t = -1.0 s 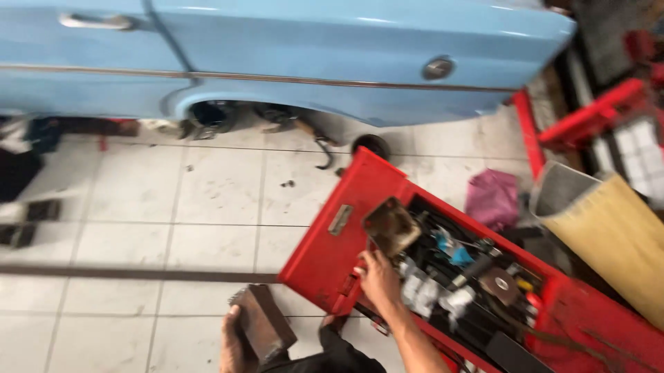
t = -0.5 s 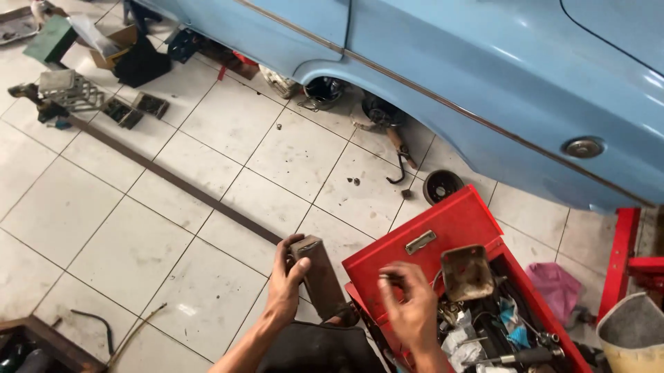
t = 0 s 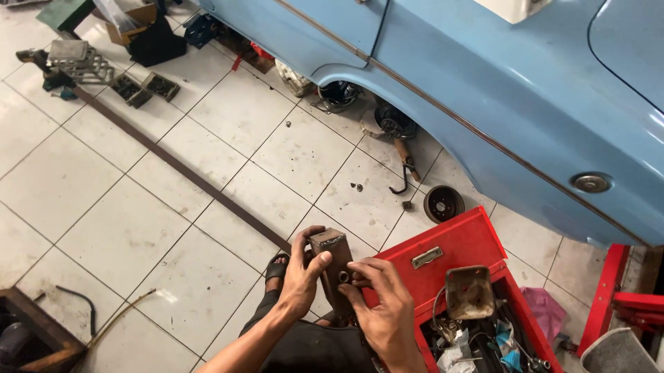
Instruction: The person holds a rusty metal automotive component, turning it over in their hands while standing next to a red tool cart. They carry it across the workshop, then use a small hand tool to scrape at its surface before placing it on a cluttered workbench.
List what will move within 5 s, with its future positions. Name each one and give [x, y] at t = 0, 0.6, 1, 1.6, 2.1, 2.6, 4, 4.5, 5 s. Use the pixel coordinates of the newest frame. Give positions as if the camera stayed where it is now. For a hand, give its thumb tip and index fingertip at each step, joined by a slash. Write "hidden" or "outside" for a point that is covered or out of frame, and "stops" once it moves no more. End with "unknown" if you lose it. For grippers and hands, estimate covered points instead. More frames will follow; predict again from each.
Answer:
rusty rectangular metal block: [336, 273] [337, 268] [339, 270] [391, 311] outside outside outside outside outside
small metal bushing: [343, 277] [346, 274] [346, 276] [412, 348] outside outside outside outside outside
left hand: [326, 255]/[320, 229] [327, 251]/[323, 225] [333, 250]/[331, 226] [398, 277]/[410, 265] outside outside outside outside outside
right hand: [341, 289]/[349, 266] [344, 286]/[349, 268] [344, 288]/[350, 268] [406, 353]/[420, 344] outside outside outside outside outside

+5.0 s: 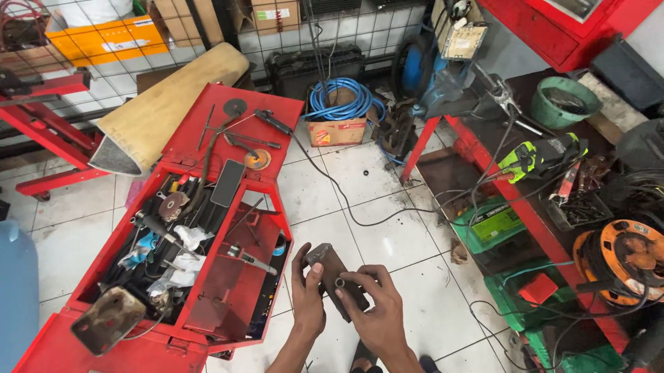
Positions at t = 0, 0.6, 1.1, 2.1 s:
rusty rectangular metal block: [335, 280] [410, 240] [471, 206] [513, 149]
small metal bushing: [339, 282] [412, 240] [472, 204] [520, 148]
left hand: [316, 264]/[308, 245] [387, 223]/[374, 214] [443, 196]/[428, 199] [469, 158]/[459, 153]
right hand: [339, 291]/[343, 275] [419, 253]/[431, 227] [483, 222]/[507, 192] [509, 159]/[536, 155]

